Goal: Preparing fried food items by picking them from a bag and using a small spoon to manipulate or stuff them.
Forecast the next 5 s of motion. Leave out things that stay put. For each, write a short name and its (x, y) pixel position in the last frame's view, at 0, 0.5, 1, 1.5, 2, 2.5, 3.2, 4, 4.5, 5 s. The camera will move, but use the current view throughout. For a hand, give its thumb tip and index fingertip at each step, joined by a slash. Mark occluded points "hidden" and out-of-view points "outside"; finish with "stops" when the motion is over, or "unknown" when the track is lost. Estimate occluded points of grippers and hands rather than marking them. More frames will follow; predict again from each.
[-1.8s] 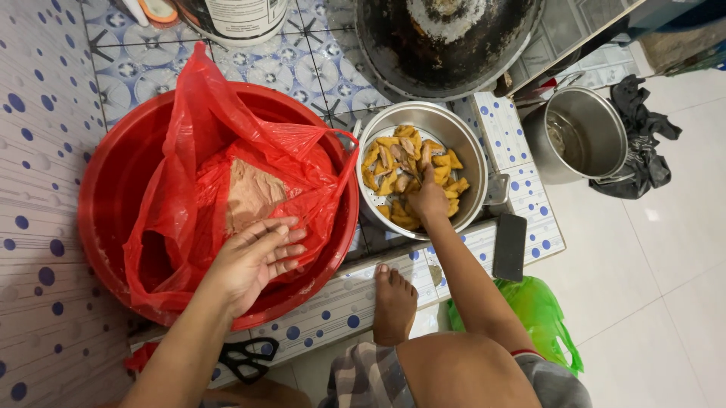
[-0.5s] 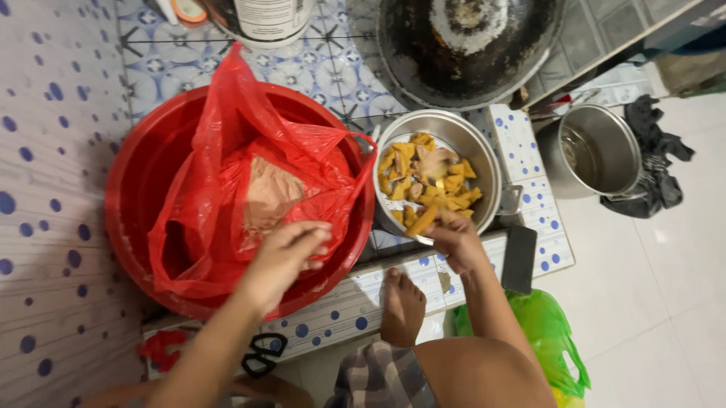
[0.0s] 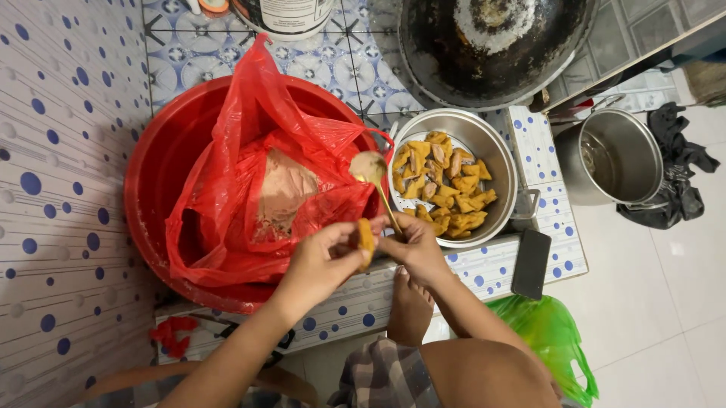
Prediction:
small gold spoon: (380, 190) (370, 202) (366, 193) (306, 149) hidden hidden (317, 199) (323, 197) (341, 214) (364, 183)
fried tofu piece: (365, 239) (359, 244) (352, 239) (298, 209) (277, 194) (280, 193) (265, 182) (289, 194) (287, 205) (251, 169)
left hand: (373, 260)/(363, 229) (371, 266)/(361, 238) (347, 238)/(353, 221) (288, 209)/(287, 192) (267, 199)/(264, 179) (272, 198)/(271, 178) (251, 186)/(245, 168) (273, 193)/(277, 189) (263, 198)/(278, 190) (227, 173)/(230, 160)
right hand: (367, 239)/(371, 220) (354, 254)/(362, 240) (353, 238)/(354, 225) (304, 205)/(306, 179) (325, 206)/(321, 204) (320, 232)/(317, 229) (339, 206)/(333, 199) (356, 223)/(340, 209) (368, 231)/(356, 221) (391, 212)/(378, 198)

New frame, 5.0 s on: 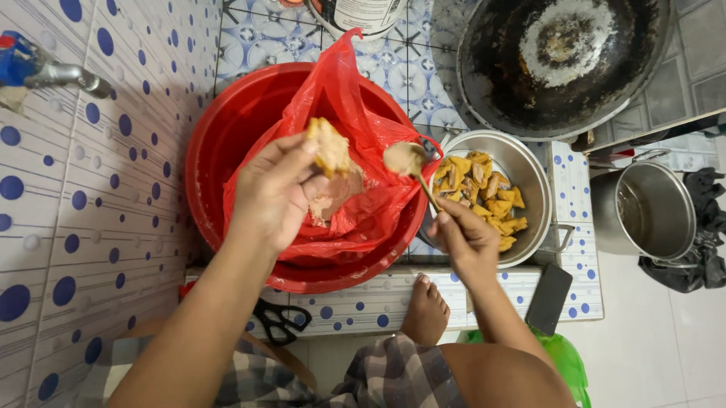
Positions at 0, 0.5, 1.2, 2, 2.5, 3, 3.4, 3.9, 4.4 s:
small gold spoon: (422, 182) (404, 214) (412, 202) (395, 218) hidden hidden hidden (382, 207) (403, 204)
fried tofu piece: (328, 147) (366, 183) (366, 216) (394, 251) (508, 182) (497, 173) stops
fried tofu piece: hidden hidden hidden hidden hidden hidden (494, 212) (399, 232) (396, 233)
left hand: (311, 146)/(312, 135) (363, 195)/(358, 171) (363, 204)/(366, 186) (397, 233)/(401, 248) (374, 219)/(374, 216) (376, 217)/(378, 214) (368, 218)/(372, 214) (399, 240)/(392, 220) (413, 237)/(403, 217)
right hand: (443, 214)/(434, 198) (438, 237)/(426, 225) (445, 227)/(431, 217) (398, 262)/(405, 237) (498, 194)/(508, 196) (499, 204)/(506, 191) (492, 216)/(501, 206) (382, 245)/(397, 230) (386, 252)/(400, 232)

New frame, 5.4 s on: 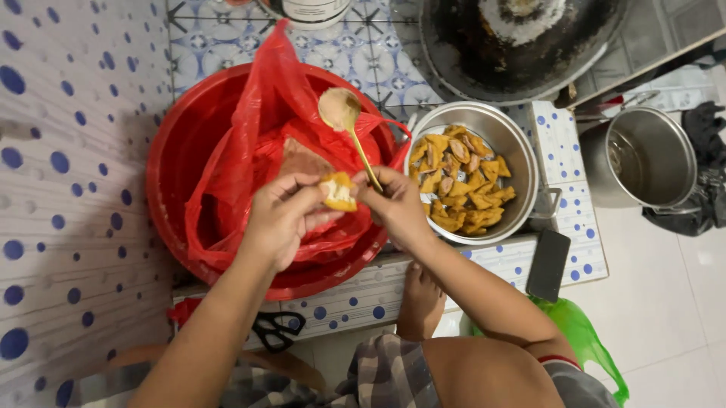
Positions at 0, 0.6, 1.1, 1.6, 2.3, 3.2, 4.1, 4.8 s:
small gold spoon: (355, 138) hidden hidden (325, 189) (348, 181) (364, 209) (365, 203) (397, 185)
fried tofu piece: (338, 192) (302, 172) (297, 173) (280, 165) (306, 179) (313, 196) (322, 185) (312, 194)
left hand: (328, 188)/(323, 177) (297, 174)/(296, 161) (291, 172)/(293, 159) (269, 164)/(267, 151) (292, 179)/(297, 171) (281, 190)/(301, 181) (316, 193)/(308, 162) (302, 194)/(302, 164)
right hand: (350, 189)/(352, 180) (338, 194)/(339, 195) (341, 207)/(346, 207) (349, 192)/(337, 190) (373, 204)/(361, 190) (392, 224)/(376, 212) (402, 223)/(388, 212) (437, 211)/(422, 197)

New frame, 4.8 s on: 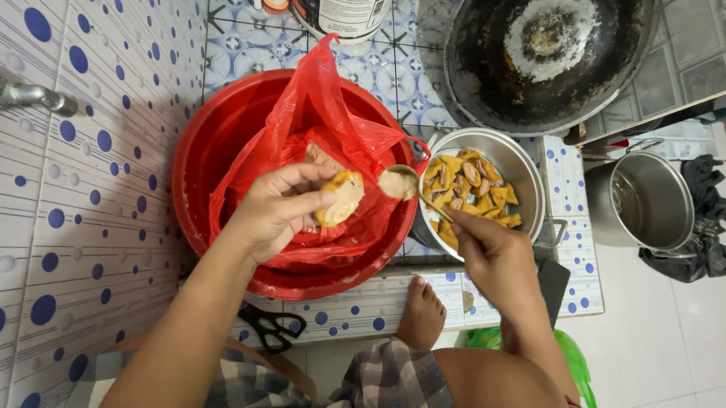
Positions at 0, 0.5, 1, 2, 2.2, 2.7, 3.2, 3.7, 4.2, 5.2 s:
small gold spoon: (423, 198) (426, 177) (395, 184) (353, 193) (379, 172) (364, 202) (401, 186) (375, 209) (389, 203) (380, 224)
fried tofu piece: (340, 198) (350, 217) (326, 186) (312, 173) (302, 167) (327, 185) (302, 158) (334, 181) (346, 189) (382, 256)
left hand: (332, 197)/(334, 169) (342, 210)/(351, 192) (319, 180)/(320, 164) (304, 165)/(303, 149) (292, 159)/(291, 150) (303, 175)/(314, 171) (278, 152)/(285, 142) (337, 186)/(328, 161) (343, 190)/(337, 166) (388, 239)/(386, 235)
right hand: (459, 227)/(446, 212) (455, 204)/(440, 191) (358, 204)/(351, 195) (374, 199)/(362, 191) (404, 194)/(396, 181) (388, 224)/(377, 212) (415, 220)/(408, 203) (411, 232)/(396, 221) (424, 227)/(408, 215) (380, 268)/(384, 231)

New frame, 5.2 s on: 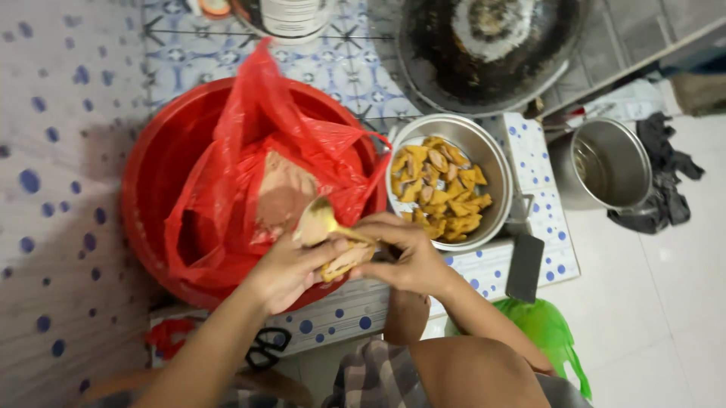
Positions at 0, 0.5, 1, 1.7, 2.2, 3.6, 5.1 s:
small gold spoon: (339, 229) (412, 186) (420, 191) (413, 201) (463, 176) (591, 321) (368, 237)
fried tofu piece: (347, 261) (419, 209) hidden hidden hidden hidden hidden
fried tofu piece: hidden hidden hidden hidden (442, 206) (546, 393) (387, 282)
left hand: (352, 242)/(350, 238) (320, 221)/(330, 229) (320, 221)/(324, 217) (312, 221)/(318, 216) (338, 231)/(336, 219) outside (385, 284)/(381, 270)
right hand: (346, 274)/(344, 235) (417, 219)/(427, 197) (411, 209)/(417, 204) (417, 221)/(421, 210) (435, 206)/(446, 194) (540, 394)/(540, 353) (392, 290)/(380, 274)

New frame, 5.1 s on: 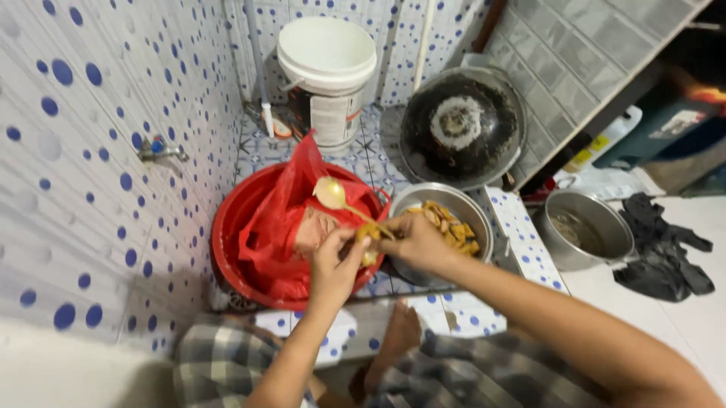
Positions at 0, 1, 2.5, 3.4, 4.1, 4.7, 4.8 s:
small gold spoon: (355, 212) (312, 218) (335, 233) (323, 236) (316, 246) (323, 246) (321, 252)
fried tofu piece: (368, 241) (306, 242) (296, 237) (297, 240) (285, 242) (295, 241) (299, 242)
left hand: (365, 240)/(364, 234) (301, 240)/(301, 239) (291, 237)/(289, 234) (289, 239)/(290, 237) (271, 243)/(281, 241) (286, 239)/(284, 234) (293, 243)/(290, 235)
right hand: (370, 247)/(363, 239) (314, 242)/(317, 236) (348, 238)/(345, 239) (340, 254)/(334, 244) (343, 260)/(326, 250) (343, 255)/(336, 248) (338, 260)/(331, 252)

